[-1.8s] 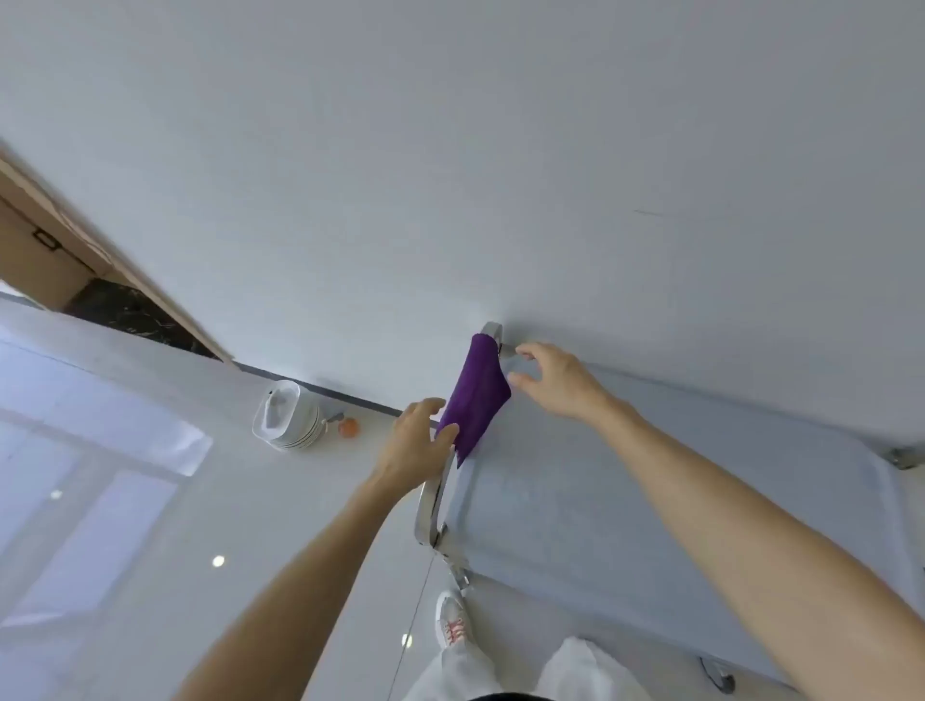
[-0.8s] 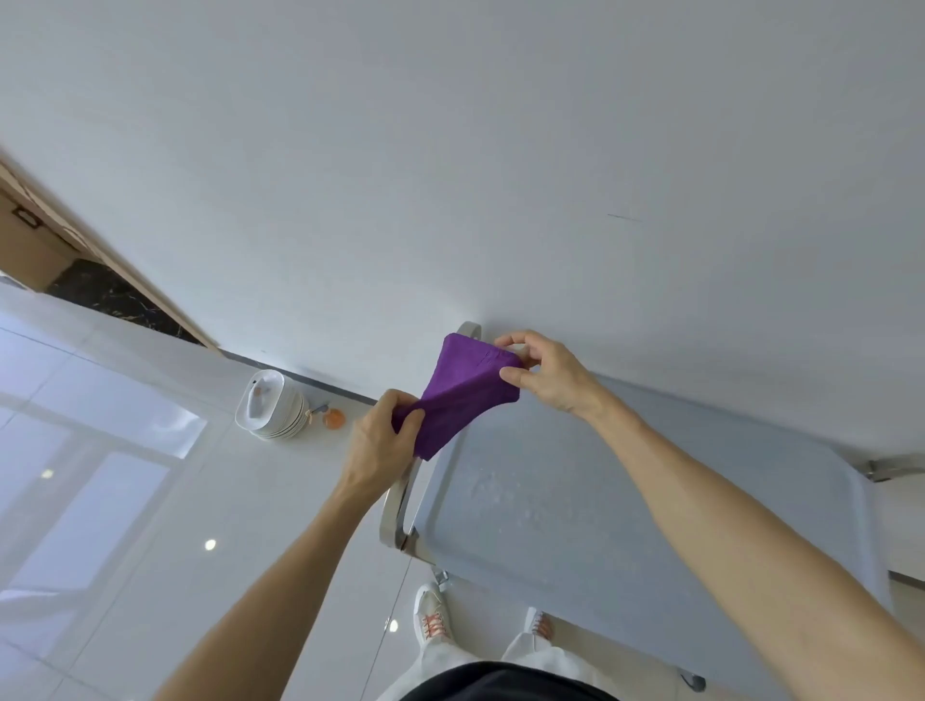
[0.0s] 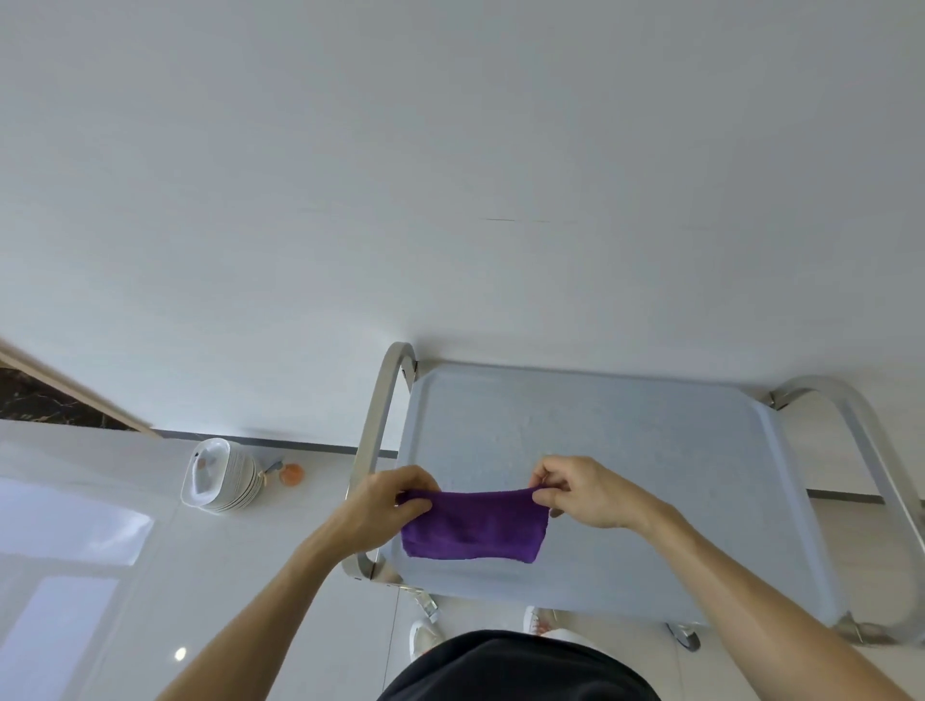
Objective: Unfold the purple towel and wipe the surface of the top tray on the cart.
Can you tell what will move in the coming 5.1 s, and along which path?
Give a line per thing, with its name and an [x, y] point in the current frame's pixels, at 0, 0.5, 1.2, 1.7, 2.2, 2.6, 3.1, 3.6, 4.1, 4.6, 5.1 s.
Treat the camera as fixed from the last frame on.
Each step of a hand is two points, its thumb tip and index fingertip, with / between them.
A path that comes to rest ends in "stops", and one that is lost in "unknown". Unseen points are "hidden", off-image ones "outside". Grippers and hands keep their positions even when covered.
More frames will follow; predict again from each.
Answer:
purple towel: [474, 525] [476, 499] [479, 497] [474, 503] [471, 542] [452, 528] [439, 486] [466, 522] [467, 408] [455, 439] [520, 426]
left hand: [421, 501]/[440, 500] [433, 466]/[444, 458] [491, 494]/[491, 470] [518, 504]/[504, 465] [519, 546]/[513, 501] [496, 535]/[487, 491] [481, 486]/[453, 442] [506, 537]/[499, 486] [504, 400]/[483, 371] [489, 436]/[475, 404] [556, 424]/[540, 392]
right hand: [539, 497]/[536, 496] [548, 462]/[541, 459] [554, 513]/[559, 481] stops

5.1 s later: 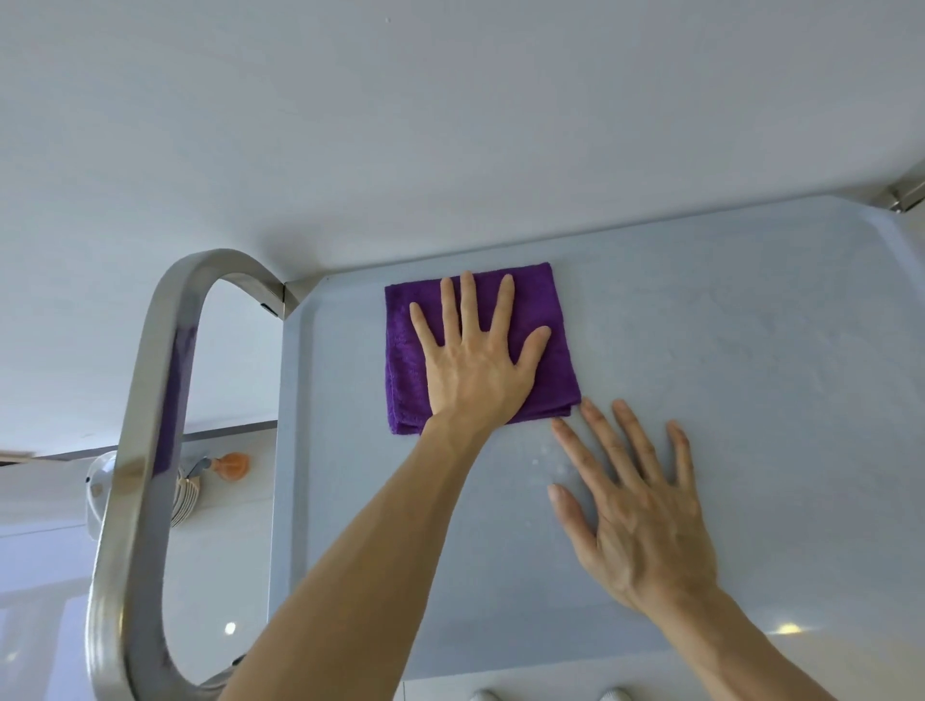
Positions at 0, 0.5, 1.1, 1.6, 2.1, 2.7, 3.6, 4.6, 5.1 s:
purple towel: [478, 347] [478, 495] [480, 565] [512, 584] [517, 425] [518, 430] [582, 301] [581, 305] [733, 272]
left hand: [540, 330]/[502, 281] [540, 490]/[502, 421] [549, 566]/[510, 483] [582, 582]/[533, 506] [581, 415]/[529, 357] [582, 424]/[540, 360] [650, 297]/[601, 242] [527, 389]/[493, 335] [529, 390]/[495, 340]
right hand: [561, 484]/[567, 420] [602, 471]/[581, 425] [640, 482]/[640, 420] [661, 487]/[660, 419] [658, 486]/[657, 421] [658, 484]/[657, 416] [652, 483]/[656, 413] [540, 298]/[532, 265] [677, 267]/[684, 225]

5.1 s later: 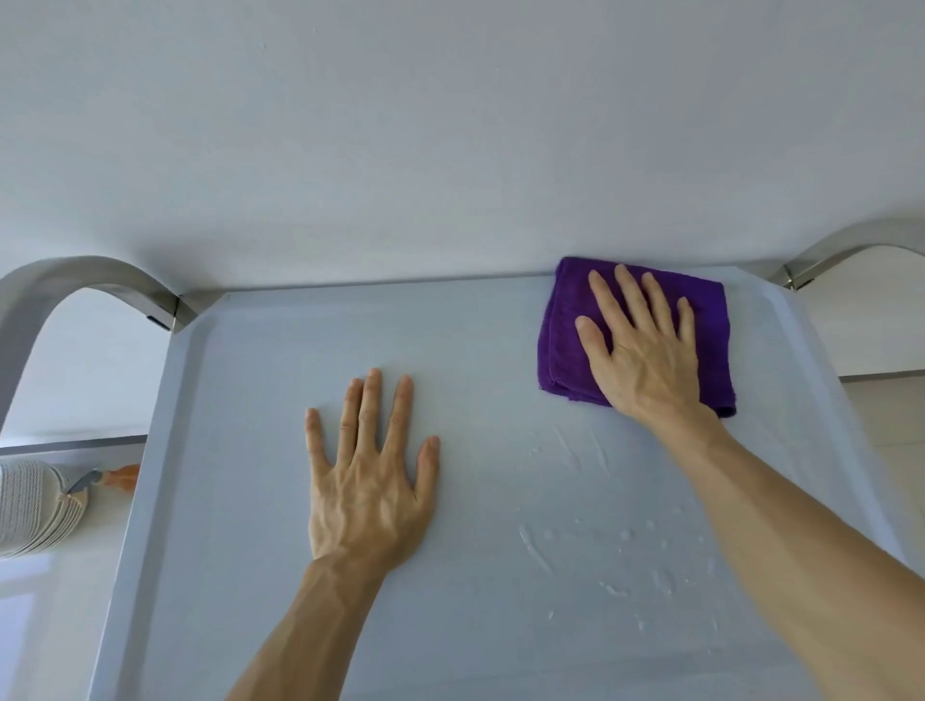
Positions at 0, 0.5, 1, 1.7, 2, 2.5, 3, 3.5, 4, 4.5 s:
purple towel: [636, 335] [558, 450] [568, 380] [594, 442] [565, 629] [637, 516] [636, 445] [743, 558] [760, 624] [712, 645]
left hand: [425, 441]/[397, 382] [421, 437]/[397, 381] [421, 437]/[397, 381] [421, 439]/[397, 382] [422, 442]/[398, 383] [425, 443]/[401, 386] [555, 534]/[525, 469] [561, 531]/[540, 465] stops
right hand: [586, 323]/[598, 281] [491, 453]/[498, 394] [503, 371]/[521, 322] [525, 427]/[548, 374] [490, 636]/[494, 557] [570, 503]/[583, 439] [574, 445]/[578, 385] [673, 559]/[668, 485] [691, 643]/[674, 567] [635, 677]/[632, 583]

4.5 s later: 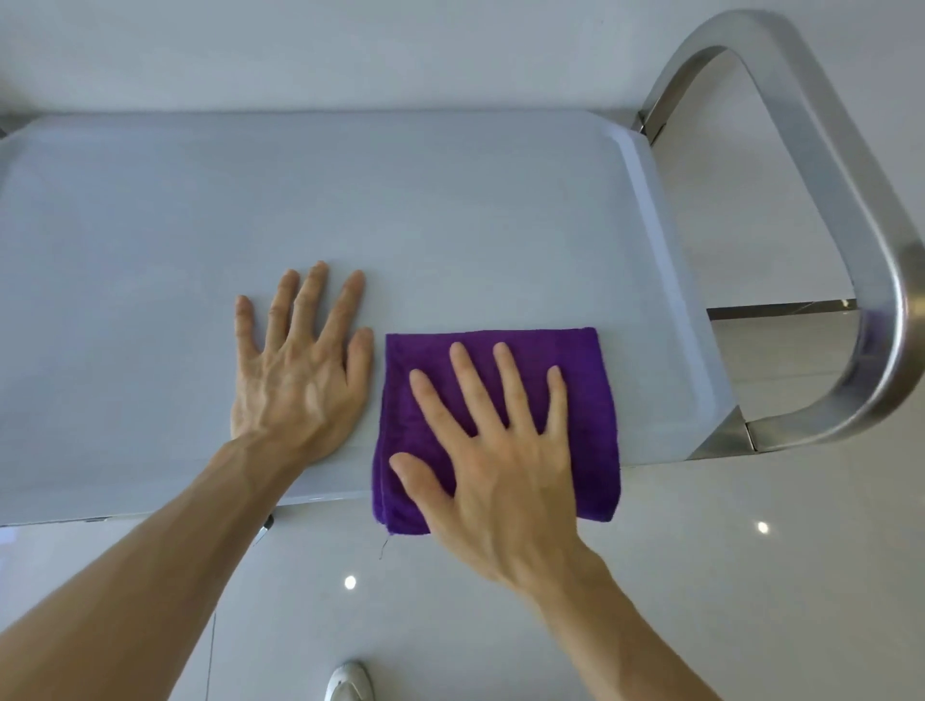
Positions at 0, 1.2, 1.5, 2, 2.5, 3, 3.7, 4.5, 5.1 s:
purple towel: [497, 428] [627, 303] [561, 262] [546, 262] [545, 183] [455, 175] [611, 201] [605, 261] [599, 409]
left hand: [359, 330]/[348, 274] [361, 328]/[353, 272] [361, 329]/[350, 273] [364, 303]/[355, 274] [381, 226]/[372, 186] [375, 225]/[364, 180] [377, 219]/[363, 178] [377, 222]/[362, 183] [377, 231]/[364, 190]
right hand: [411, 451]/[431, 379] [552, 306]/[563, 251] [483, 248]/[511, 198] [467, 259]/[489, 205] [474, 179]/[494, 131] [387, 182]/[389, 137] [544, 193]/[567, 151] [533, 257]/[553, 209] [514, 412]/[532, 353]

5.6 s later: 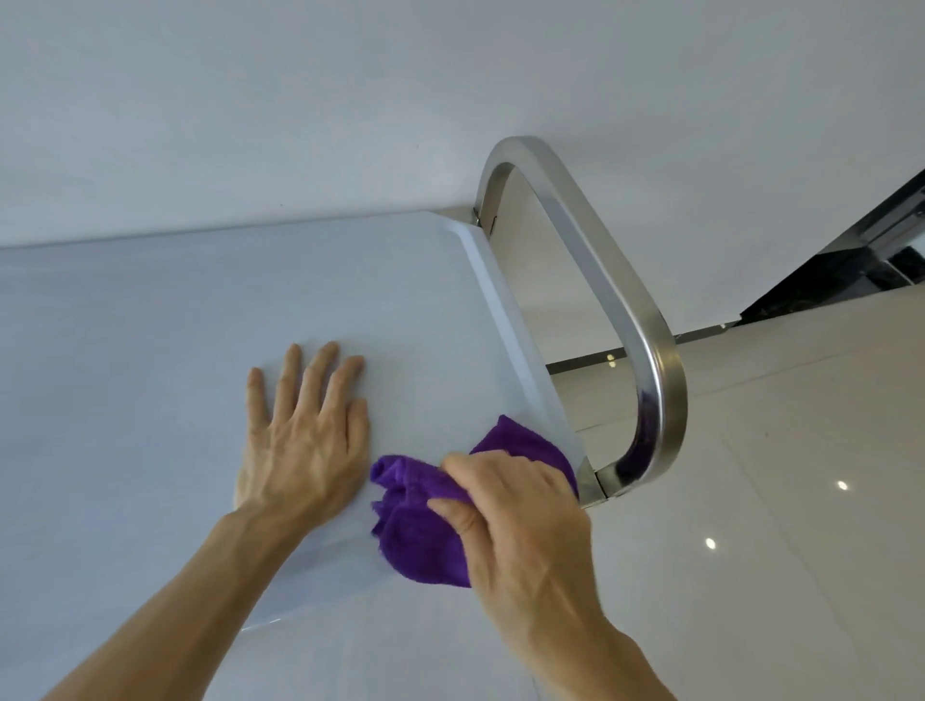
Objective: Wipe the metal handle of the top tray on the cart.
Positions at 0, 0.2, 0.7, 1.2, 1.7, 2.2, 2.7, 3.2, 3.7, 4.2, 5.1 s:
purple towel: [465, 504] [578, 457] [628, 352] [591, 299] [633, 445] [633, 424] [556, 250] [500, 174] [492, 177] [551, 241] [621, 457]
left hand: [349, 411]/[349, 365] [352, 406]/[351, 362] [356, 406]/[352, 364] [356, 405]/[353, 361] [356, 410]/[351, 367] [407, 354]/[396, 310] [409, 351]/[392, 319] [407, 354]/[391, 322] [403, 354]/[389, 325] [407, 347]/[391, 318] [435, 425]/[438, 394]
right hand: [439, 480]/[446, 465] [622, 438]/[608, 392] [601, 306]/[661, 254] [565, 279]/[601, 221] [607, 439]/[629, 411] [615, 423]/[624, 381] [549, 251]/[538, 208] [491, 175]/[477, 154] [480, 175]/[463, 163] [553, 257]/[522, 210] [613, 454]/[622, 428]

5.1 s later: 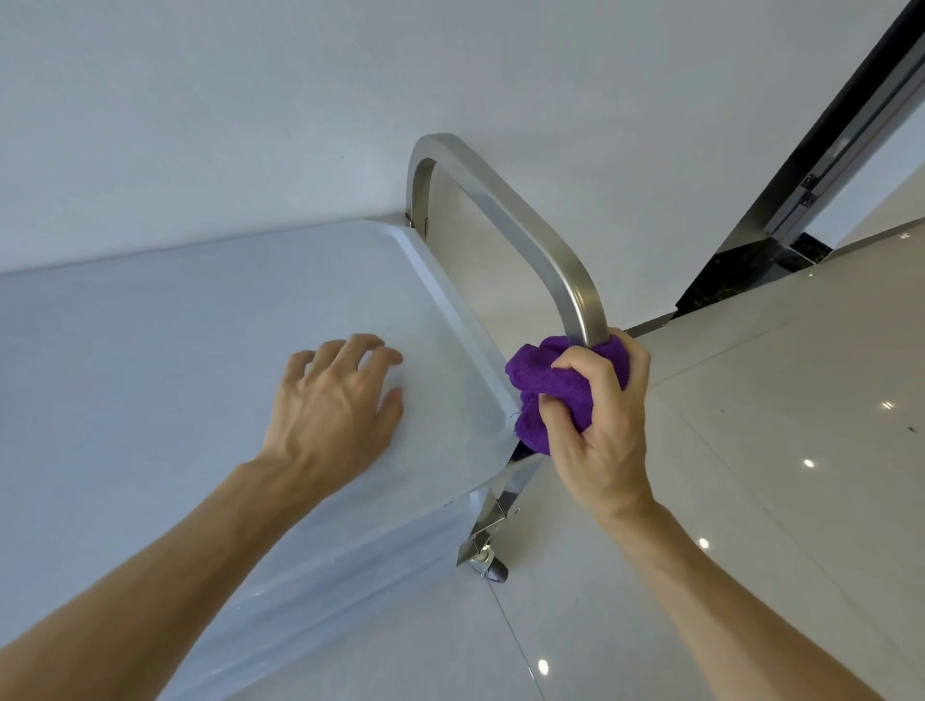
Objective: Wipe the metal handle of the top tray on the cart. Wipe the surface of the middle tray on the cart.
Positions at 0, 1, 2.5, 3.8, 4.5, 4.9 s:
purple towel: [561, 389] [553, 449] [497, 516] [418, 547] [388, 592] [411, 539]
left hand: [385, 394]/[385, 367] [449, 482]/[429, 460] [419, 530]/[417, 481] [319, 593]/[311, 545] [343, 585]/[338, 588] [324, 551]/[319, 542]
right hand: [555, 390]/[556, 360] [543, 443]/[565, 441] [489, 519]/[489, 506] [389, 551]/[398, 517] [402, 602]/[394, 555] [417, 538]/[414, 498]

